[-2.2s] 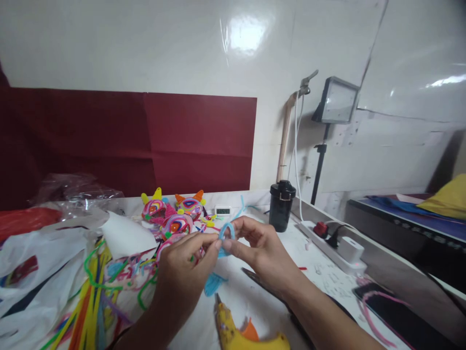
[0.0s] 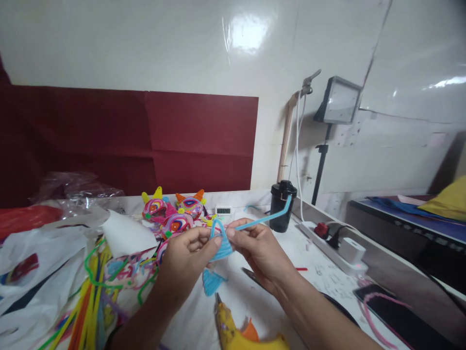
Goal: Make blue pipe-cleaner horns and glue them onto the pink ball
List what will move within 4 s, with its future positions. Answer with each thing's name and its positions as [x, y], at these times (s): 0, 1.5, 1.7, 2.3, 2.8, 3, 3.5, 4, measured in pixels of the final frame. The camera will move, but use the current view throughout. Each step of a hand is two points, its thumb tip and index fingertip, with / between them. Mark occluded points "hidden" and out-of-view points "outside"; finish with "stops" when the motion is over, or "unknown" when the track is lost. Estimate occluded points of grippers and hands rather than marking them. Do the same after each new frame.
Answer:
blue pipe-cleaner horn: [221, 244] [214, 237] [214, 238] [212, 238] [218, 246] [222, 251] [223, 254] [220, 255]
left hand: [223, 239]/[221, 240] [220, 238]/[218, 239] [218, 239]/[216, 242] [213, 242]/[212, 249] [222, 251]/[219, 255] [225, 256]/[217, 264] [225, 254]/[221, 266] [220, 247]/[219, 261]
right hand: [227, 232]/[230, 230] [222, 235]/[224, 241] [221, 236]/[222, 242] [224, 243]/[217, 253] [221, 250]/[226, 252] [223, 262]/[231, 258] [226, 262]/[231, 248] [226, 259]/[228, 250]

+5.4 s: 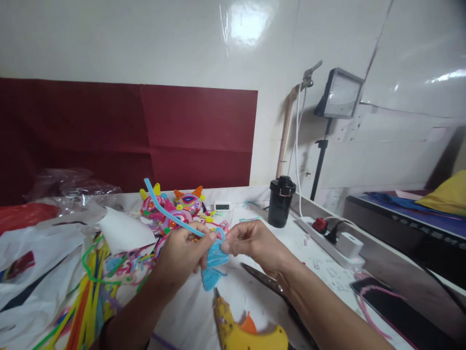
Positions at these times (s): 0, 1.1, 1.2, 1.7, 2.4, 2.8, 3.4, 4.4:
left hand: [216, 233]/[210, 241] [216, 234]/[211, 237] [216, 234]/[212, 237] [216, 234]/[213, 238] [218, 238]/[214, 236] [218, 237]/[212, 234] [221, 238]/[211, 229] [214, 236]/[220, 238]
right hand: [219, 252]/[227, 247] [218, 241]/[225, 243] [218, 240]/[226, 243] [219, 240]/[228, 246] [216, 242]/[220, 244] [217, 239]/[222, 246] [216, 249]/[221, 247] [221, 238]/[223, 244]

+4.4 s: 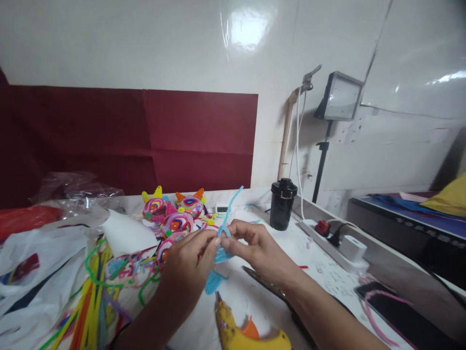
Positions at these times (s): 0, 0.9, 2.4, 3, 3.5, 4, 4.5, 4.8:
left hand: [216, 239]/[223, 241] [216, 241]/[222, 253] [215, 245]/[218, 258] [215, 242]/[218, 254] [215, 243]/[219, 247] [216, 240]/[218, 244] stops
right hand: [223, 240]/[225, 246] [224, 243]/[227, 250] [220, 246]/[226, 253] [218, 246]/[225, 229] [223, 241]/[222, 232] [230, 236]/[222, 230] [230, 236]/[225, 238] [228, 238]/[225, 242]

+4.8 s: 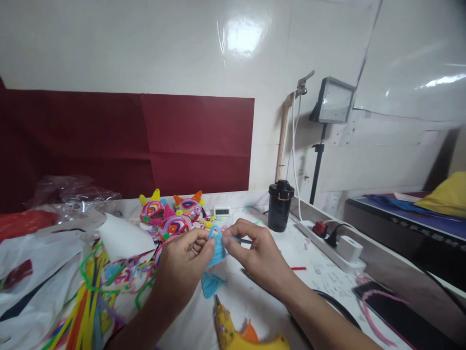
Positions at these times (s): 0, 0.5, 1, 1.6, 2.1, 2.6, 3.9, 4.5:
blue pipe-cleaner horn: [217, 248] [216, 247] [217, 247] [217, 247] [220, 261] stops
left hand: [214, 241]/[214, 244] [217, 247]/[216, 248] [213, 248]/[217, 255] [216, 249]/[217, 257] [226, 254]/[223, 259] [226, 258]/[227, 260] [219, 255]/[215, 267] [219, 256]/[214, 268]
right hand: [226, 240]/[222, 244] [227, 243]/[224, 248] [232, 249]/[228, 255] [237, 253]/[230, 267] [232, 253]/[228, 256] [225, 259]/[229, 260] [227, 255]/[229, 256] [220, 252]/[226, 250]

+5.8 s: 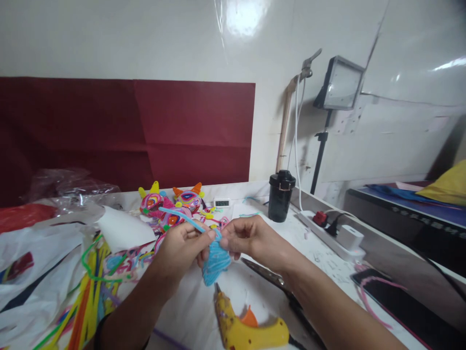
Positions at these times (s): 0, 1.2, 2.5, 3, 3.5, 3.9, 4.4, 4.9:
blue pipe-cleaner horn: [218, 253] [216, 245] [219, 244] [214, 242] [208, 237] [211, 237] stops
left hand: [218, 233]/[209, 241] [215, 227]/[204, 229] [217, 228]/[204, 226] [215, 227]/[200, 223] [206, 221]/[190, 216] [206, 223]/[194, 218] [210, 225]/[199, 219] [206, 224]/[208, 223]
right hand: [216, 247]/[223, 247] [215, 239]/[221, 238] [214, 238]/[219, 232] [209, 233]/[215, 230] [201, 225]/[207, 226] [205, 224]/[208, 226] [205, 231]/[207, 231] [204, 225]/[210, 225]

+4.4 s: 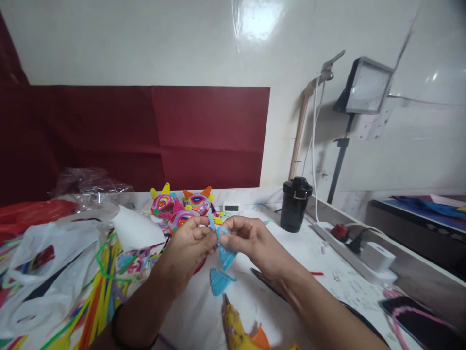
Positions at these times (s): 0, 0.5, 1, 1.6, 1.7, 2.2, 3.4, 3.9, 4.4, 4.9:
blue pipe-cleaner horn: [225, 250] [224, 246] [224, 246] [224, 249] [224, 249] [224, 246] [220, 244] [219, 245] [220, 243] [219, 238]
left hand: [223, 233]/[211, 225] [218, 231]/[220, 230] [214, 232]/[220, 240] [214, 236]/[216, 248] [214, 235]/[214, 250] [213, 233]/[214, 246] [220, 235]/[219, 234] [221, 236]/[221, 237] [219, 237]/[220, 240] [216, 238]/[218, 246]
right hand: [219, 240]/[220, 239] [217, 232]/[222, 232] [214, 237]/[223, 235] [215, 243]/[225, 234] [216, 242]/[228, 230] [218, 241]/[226, 224] [229, 228]/[225, 229] [230, 234]/[229, 240] [230, 235]/[231, 241] [232, 236]/[231, 243]

